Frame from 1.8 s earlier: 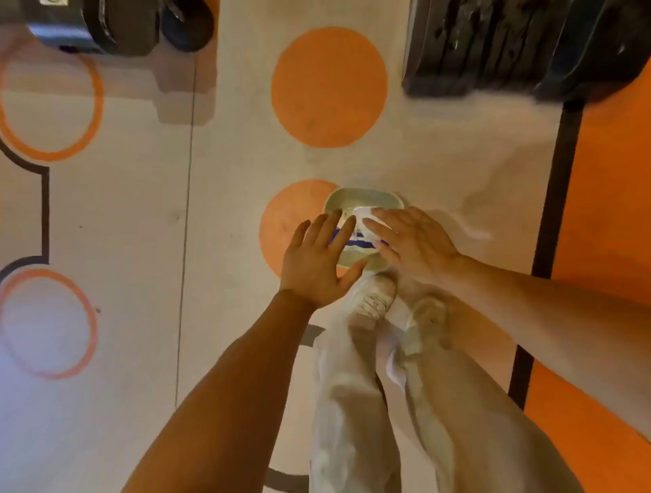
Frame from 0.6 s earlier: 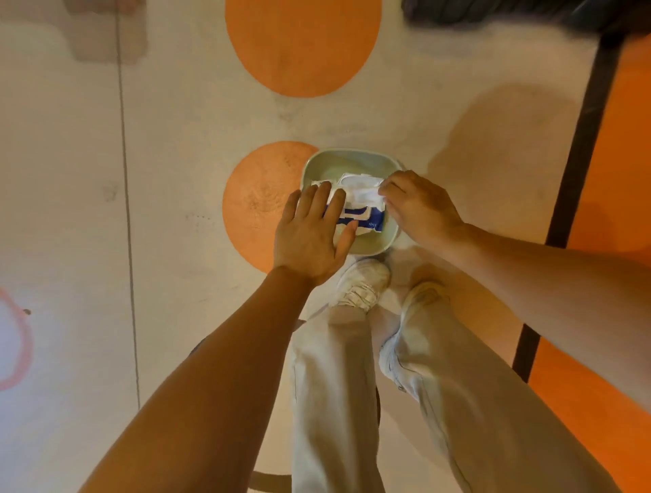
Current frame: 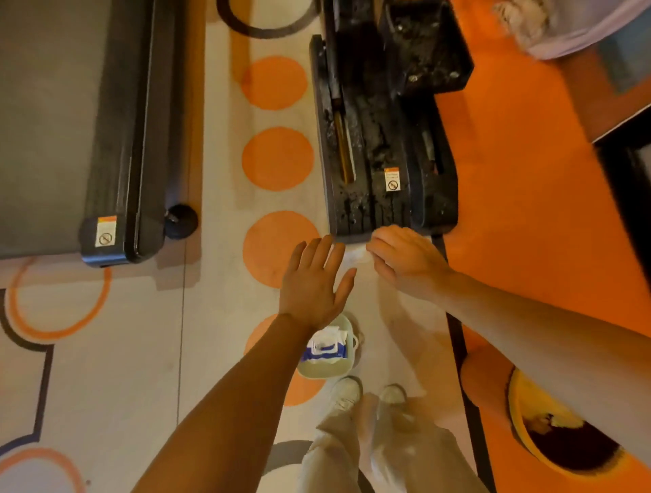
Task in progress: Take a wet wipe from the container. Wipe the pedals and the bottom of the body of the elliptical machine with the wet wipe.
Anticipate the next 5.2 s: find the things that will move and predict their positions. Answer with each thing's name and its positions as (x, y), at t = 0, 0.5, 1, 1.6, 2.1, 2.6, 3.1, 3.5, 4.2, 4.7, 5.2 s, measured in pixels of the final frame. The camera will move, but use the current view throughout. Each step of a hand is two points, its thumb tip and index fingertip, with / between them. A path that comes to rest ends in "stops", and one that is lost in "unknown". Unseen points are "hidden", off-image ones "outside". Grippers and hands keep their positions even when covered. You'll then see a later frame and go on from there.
white wet wipe: (357, 254) (506, 150) (600, 42) outside (560, 2) (517, 127) (466, 182) (442, 192) (448, 210) (428, 228) (430, 221)
left hand: (349, 267)/(336, 248) (513, 124)/(472, 114) (580, 41)/(535, 45) outside (569, 12)/(523, 35) (533, 145)/(504, 160) (469, 202)/(450, 210) (451, 211)/(434, 217) (452, 223)/(434, 227) stops
right hand: (375, 256)/(371, 253) (528, 141)/(518, 143) (613, 50)/(620, 28) outside outside (517, 118)/(512, 119) (463, 180)/(464, 177) (436, 189)/(435, 188) (454, 196)/(450, 209) (437, 224)/(427, 232) (446, 218)/(424, 223)

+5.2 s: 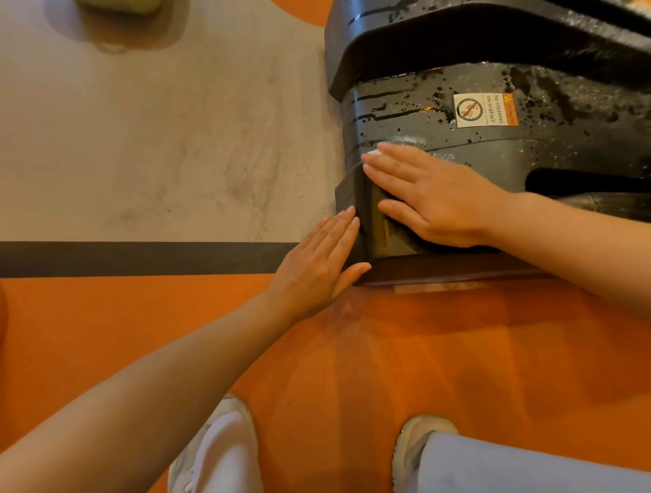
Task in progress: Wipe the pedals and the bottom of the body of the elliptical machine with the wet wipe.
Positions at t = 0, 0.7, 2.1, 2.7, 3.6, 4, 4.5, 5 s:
white wet wipe: (374, 155) (402, 216) (485, 157) (456, 148) (493, 156) (561, 135) (579, 135) hidden
left hand: (366, 259)/(352, 215) (370, 258)/(370, 203) (391, 257)/(399, 213) (386, 260)/(399, 213) (427, 249)/(429, 206) (477, 224)/(485, 172) (505, 214)/(514, 162) (507, 216)/(514, 164)
right hand: (381, 201)/(366, 158) (399, 278)/(407, 217) (457, 205)/(480, 158) (431, 205)/(435, 147) (488, 203)/(482, 157) (524, 186)/(537, 135) (549, 178)/(557, 133) (625, 160)/(644, 148)

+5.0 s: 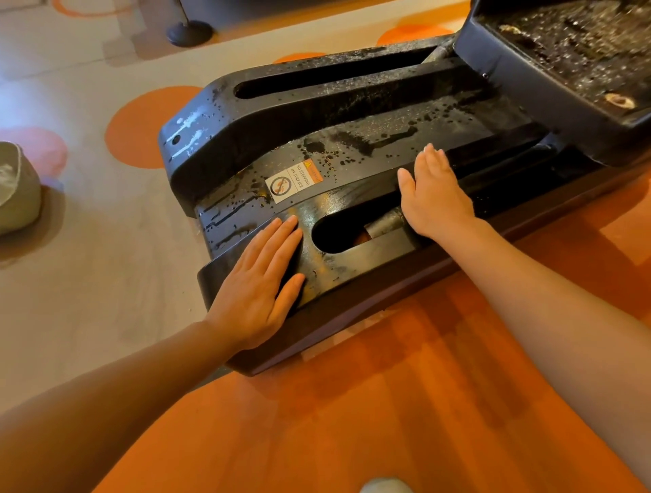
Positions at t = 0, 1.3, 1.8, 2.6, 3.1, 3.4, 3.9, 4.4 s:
white wet wipe: hidden (293, 220) (345, 254) (386, 229) (489, 189) (424, 217) (399, 222) (354, 243)
left hand: (304, 272)/(300, 224) (292, 269)/(284, 226) (299, 275)/(294, 231) (327, 289)/(332, 249) (334, 293)/(338, 250) (334, 294)/(337, 251) (316, 297)/(324, 253) (274, 301)/(287, 259)
right hand: (404, 172)/(424, 152) (301, 262)/(291, 228) (352, 291)/(340, 256) (375, 276)/(385, 230) (474, 216)/(488, 185) (422, 268)/(423, 222) (408, 260)/(398, 223) (374, 263)/(351, 238)

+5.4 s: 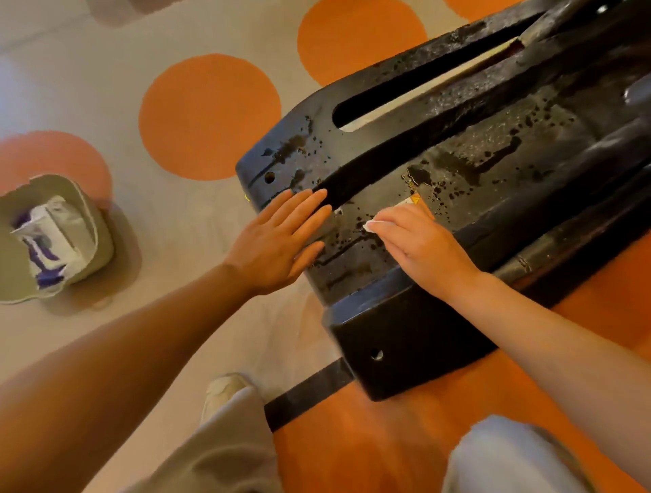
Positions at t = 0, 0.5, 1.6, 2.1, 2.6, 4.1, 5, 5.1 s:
white wet wipe: (370, 226) (385, 179) (348, 213) (357, 202) (324, 231) (338, 280) (335, 241) (353, 259)
left hand: (321, 241)/(322, 206) (304, 153)/(315, 121) (305, 201)/(330, 173) (301, 199)/(328, 174) stops
right hand: (389, 237)/(375, 223) (391, 211)/(383, 187) (344, 213)/(353, 209) (339, 221)/(356, 200) (321, 249)/(336, 219) (305, 264)/(338, 270) (315, 245)/(346, 235) (329, 256)/(366, 260)

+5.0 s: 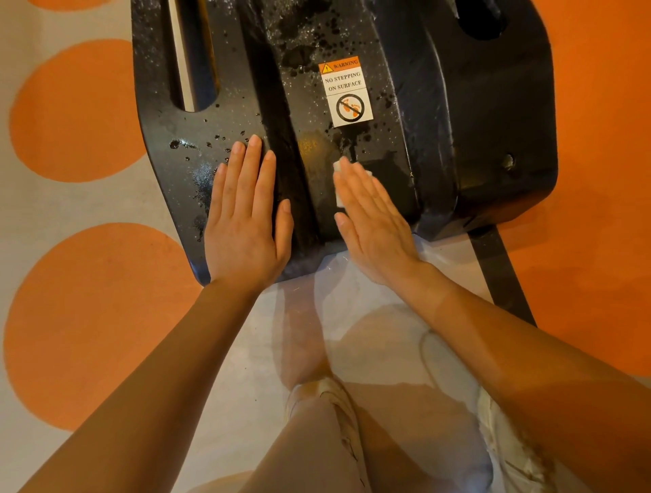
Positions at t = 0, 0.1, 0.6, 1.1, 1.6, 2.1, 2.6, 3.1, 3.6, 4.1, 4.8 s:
white wet wipe: (345, 180) (374, 166) (323, 165) (348, 143) (361, 122) (372, 88) (374, 87) (377, 86) (298, 83) (292, 61) (276, 18)
left hand: (279, 193)/(260, 149) (279, 193)/(260, 149) (279, 193)/(260, 149) (280, 193)/(261, 149) (281, 193)/(262, 150) (280, 194)/(264, 151) (275, 192)/(261, 151) (264, 123)/(244, 78) (263, 118)/(247, 77) (268, 103)/(253, 81) (256, 86)/(236, 52)
right hand: (342, 208)/(342, 166) (361, 194)/(379, 150) (310, 208)/(305, 167) (338, 167)/(349, 122) (334, 149)/(360, 102) (345, 134)/(374, 85) (324, 134)/(334, 80) (341, 136)/(361, 91) (309, 110)/(286, 83) (302, 102)/(290, 63) (281, 49)/(275, 26)

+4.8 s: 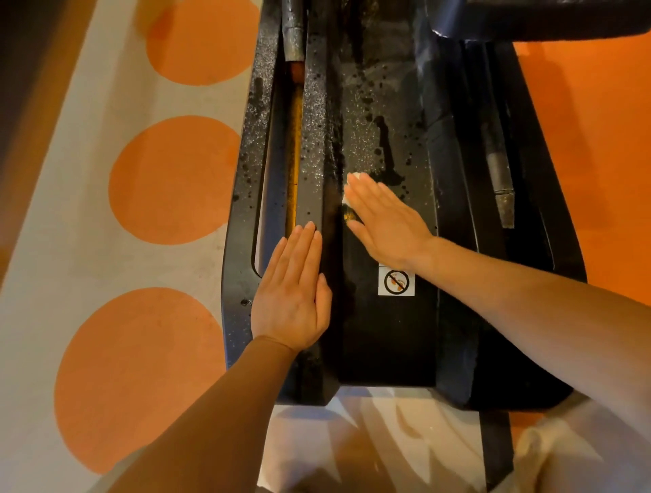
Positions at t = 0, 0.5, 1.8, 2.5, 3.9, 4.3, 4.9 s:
white wet wipe: (353, 188) (352, 246) (407, 166) (414, 180) (384, 194) (409, 192) (421, 286)
right hand: (350, 220)/(350, 187) (359, 283)/(349, 246) (390, 183)/(409, 155) (387, 202)/(416, 169) (351, 221)/(383, 189) (389, 217)/(411, 184) (375, 313)/(426, 285)

